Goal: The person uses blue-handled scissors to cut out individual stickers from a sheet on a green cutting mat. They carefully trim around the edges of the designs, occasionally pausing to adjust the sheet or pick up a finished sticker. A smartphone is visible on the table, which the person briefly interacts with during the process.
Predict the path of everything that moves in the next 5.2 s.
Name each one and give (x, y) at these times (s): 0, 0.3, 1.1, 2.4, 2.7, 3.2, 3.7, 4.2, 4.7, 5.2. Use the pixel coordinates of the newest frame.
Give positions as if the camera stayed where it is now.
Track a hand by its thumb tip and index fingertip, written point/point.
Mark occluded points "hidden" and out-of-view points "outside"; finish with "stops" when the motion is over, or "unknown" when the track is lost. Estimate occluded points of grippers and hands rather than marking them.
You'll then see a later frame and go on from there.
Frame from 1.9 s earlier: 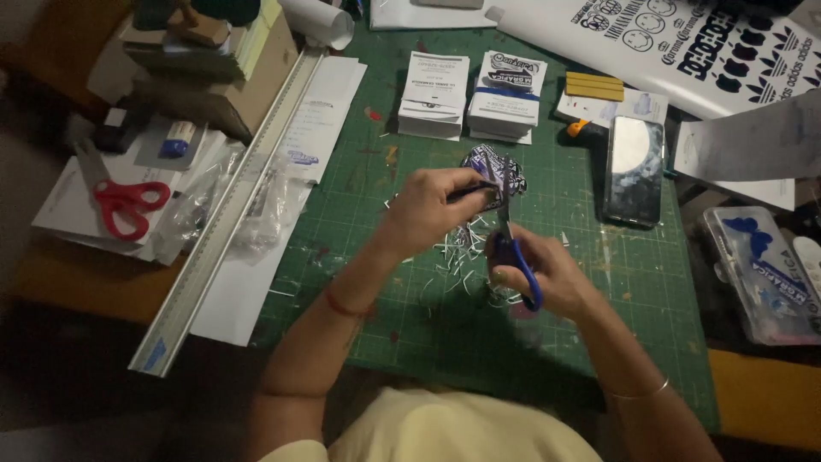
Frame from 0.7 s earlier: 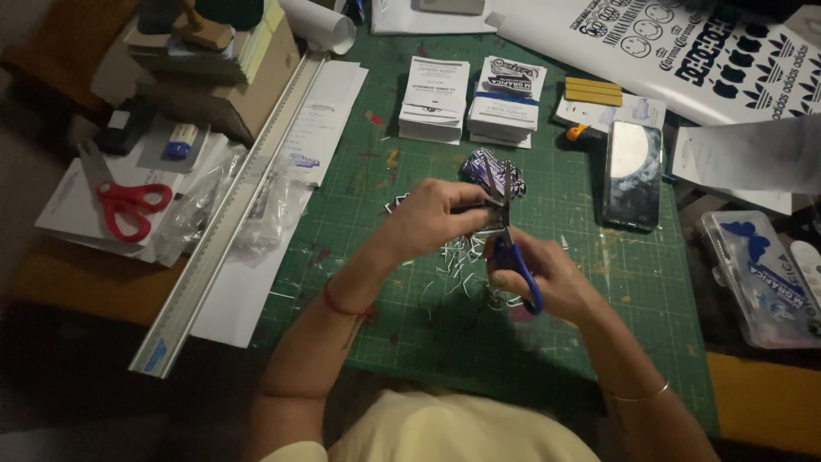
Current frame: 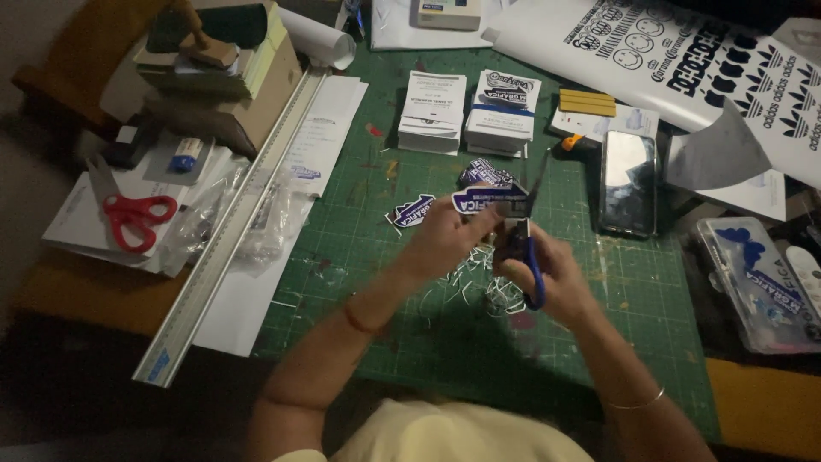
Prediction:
blue-handled scissors: (523, 234) (505, 238) (510, 241) (512, 240) (524, 237) (570, 218) (543, 225) (510, 244) stops
purple M Grafica sticker: (490, 201) (475, 195) (483, 204) (481, 206) (489, 216) (526, 217) (526, 190) stops
left hand: (503, 221)/(507, 222) (491, 206)/(492, 220) (506, 210)/(489, 233) (496, 224)/(464, 247) (502, 244)/(475, 265) (528, 258)/(523, 256) (500, 213)/(506, 217) (502, 210)/(501, 213) (511, 213)/(512, 218) (503, 213)/(503, 220)
right hand: (498, 271)/(494, 252) (482, 287)/(484, 264) (485, 284)/(489, 276) (491, 286)/(488, 269) (501, 276)/(500, 265) (538, 239)/(537, 236) (505, 249)/(502, 233) (477, 291)/(485, 275) (485, 279)/(484, 277) (487, 278)/(488, 270)

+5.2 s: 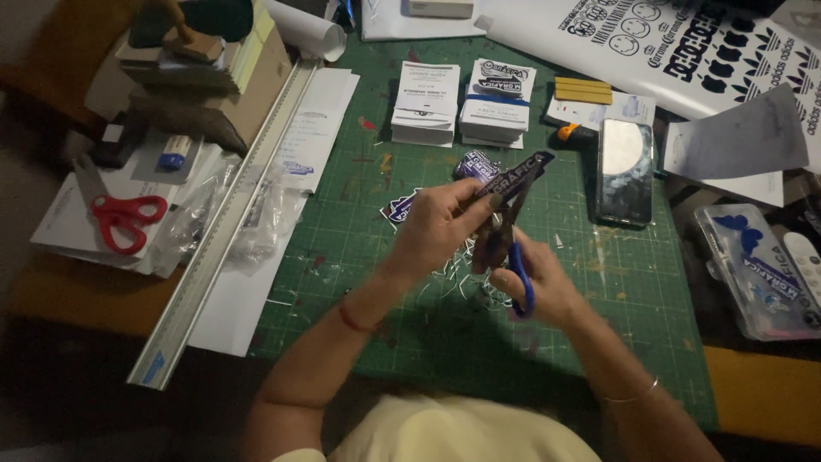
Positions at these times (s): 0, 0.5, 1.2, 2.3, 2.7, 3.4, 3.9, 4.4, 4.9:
blue-handled scissors: (505, 234) (504, 239) (505, 235) (519, 228) (522, 228) (534, 224) (531, 224) (515, 226) (513, 228)
purple M Grafica sticker: (516, 177) (514, 188) (510, 179) (511, 187) (515, 193) (520, 201) (514, 195) (498, 198) (497, 204)
left hand: (497, 204)/(497, 211) (484, 205)/(485, 212) (492, 207)/(488, 215) (505, 217)/(511, 236) (506, 222)/(510, 243) (513, 236)/(511, 257) (504, 237)/(514, 200) (492, 201)/(504, 194) (493, 203)/(497, 202)
right hand: (482, 270)/(484, 262) (489, 290)/(486, 274) (486, 283)/(484, 265) (489, 274)/(488, 261) (486, 272)/(491, 262) (491, 266)/(498, 254) (494, 261)/(497, 248) (485, 272)/(491, 253) (478, 271)/(484, 253)

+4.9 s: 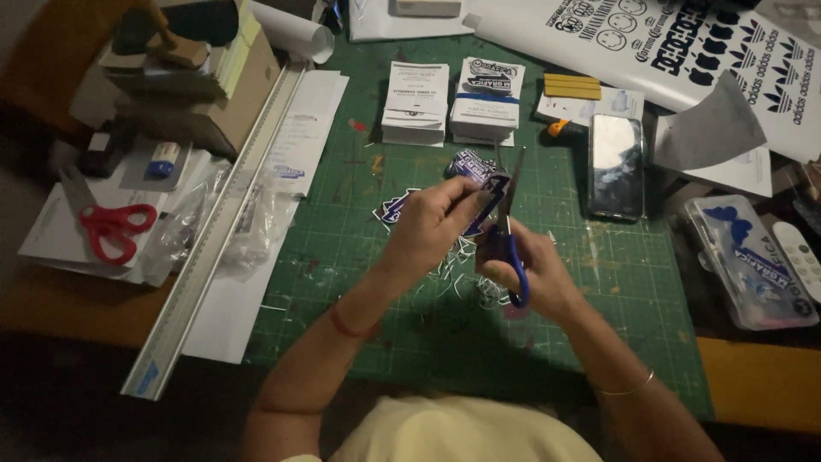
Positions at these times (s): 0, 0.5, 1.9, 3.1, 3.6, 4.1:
blue-handled scissors: (504, 227) (503, 227) (487, 242) (512, 229) (513, 223) (512, 221)
purple M Grafica sticker: (488, 204) (486, 207) (460, 222) (498, 229) (493, 217) (482, 200)
left hand: (483, 203)/(488, 202) (481, 206)/(488, 207) (457, 225)/(461, 234) (500, 223)/(501, 246) (482, 217)/(493, 216) (473, 202)/(494, 178)
right hand: (471, 271)/(477, 253) (474, 271)/(477, 257) (478, 296)/(483, 282) (487, 279)/(478, 254) (487, 272)/(485, 254) (487, 269)/(485, 250)

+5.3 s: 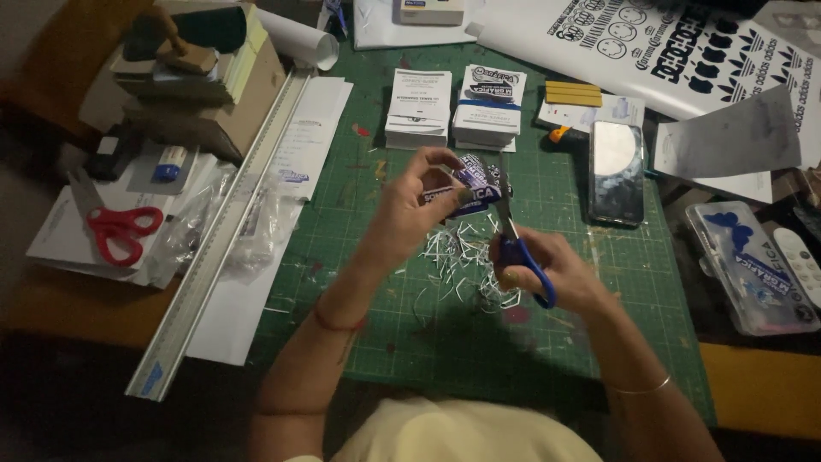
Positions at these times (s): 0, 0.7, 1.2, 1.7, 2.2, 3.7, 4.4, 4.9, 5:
blue-handled scissors: (509, 231) (500, 231) (502, 232) (501, 231) (501, 234) (493, 250) stops
left hand: (467, 197)/(459, 164) (470, 198)/(467, 227) (483, 196)/(477, 222) (474, 197)/(473, 221) (476, 197)/(471, 219) (467, 218)/(450, 231) (464, 217)/(453, 232) (476, 214)/(466, 220) (475, 215)/(463, 221)
right hand: (498, 279)/(489, 264) (482, 279)/(481, 258) (479, 278)/(478, 260) (482, 282)/(483, 265) (481, 284)/(480, 264) (477, 314)/(481, 285) (478, 306)/(477, 282) (473, 305)/(475, 281) (472, 299)/(472, 277)

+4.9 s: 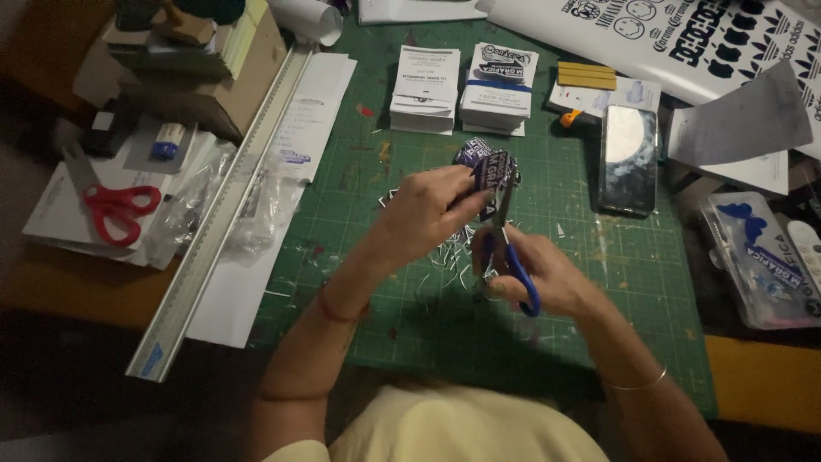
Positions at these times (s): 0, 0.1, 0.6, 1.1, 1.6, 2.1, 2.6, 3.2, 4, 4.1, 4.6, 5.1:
blue-handled scissors: (500, 235) (500, 235) (499, 234) (502, 231) (505, 230) (508, 229) (508, 228) (515, 227) (518, 225) (516, 228) (513, 234) (518, 228)
purple M Grafica sticker: (491, 185) (491, 185) (491, 185) (494, 186) (495, 185) (495, 188) (495, 194) (500, 192) (503, 201) (500, 202) (495, 212) (510, 211)
left hand: (486, 199)/(476, 205) (485, 200)/(472, 206) (485, 198)/(473, 206) (489, 197)/(479, 207) (490, 199)/(489, 206) (491, 200)/(486, 211) (496, 211)/(491, 226) (506, 224)/(493, 225) (503, 198)/(498, 215) (499, 200)/(491, 215) (491, 209)/(478, 230) (510, 206)/(501, 240)
right hand: (481, 294)/(483, 269) (479, 287)/(479, 264) (480, 288)/(481, 267) (479, 287)/(479, 264) (481, 283)/(484, 263) (486, 283)/(488, 265) (485, 283)/(485, 259) (492, 283)/(488, 259) (488, 279)/(491, 260) (492, 284)/(491, 262) (494, 293)/(490, 270) (491, 281)/(496, 265)

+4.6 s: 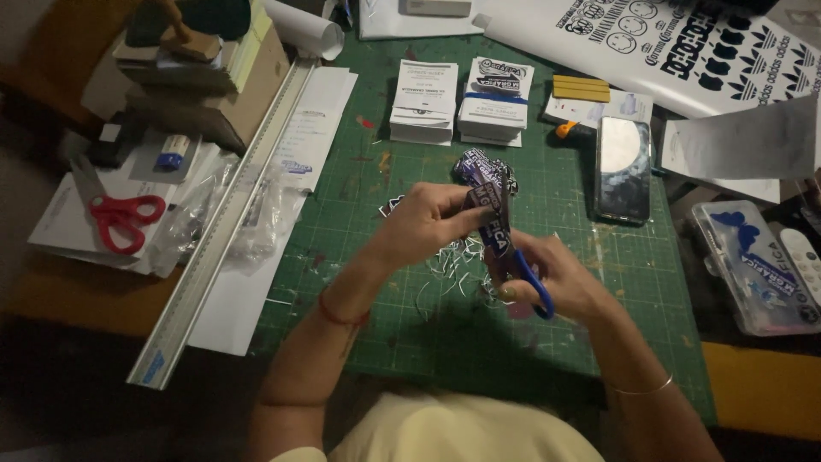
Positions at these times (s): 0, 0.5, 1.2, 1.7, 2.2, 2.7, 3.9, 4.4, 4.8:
blue-handled scissors: (511, 241) (515, 236) (511, 238) (505, 244) (503, 244) (503, 242) (591, 198) (595, 197) (537, 211)
purple M Grafica sticker: (493, 219) (508, 219) (494, 224) (484, 239) (484, 244) (485, 248) (465, 190) (493, 176) (481, 170)
left hand: (489, 217)/(476, 237) (508, 214)/(499, 246) (490, 220)/(484, 240) (481, 234)/(479, 248) (482, 242)/(474, 256) (483, 244)/(478, 258) (469, 203)/(473, 180) (493, 171)/(481, 136) (429, 178)/(414, 166)
right hand: (493, 299)/(489, 277) (490, 287)/(495, 271) (496, 302)/(491, 277) (495, 303)/(486, 282) (489, 305)/(486, 280) (495, 297)/(485, 275) (579, 239)/(558, 212) (575, 227)/(555, 210) (525, 254)/(508, 240)

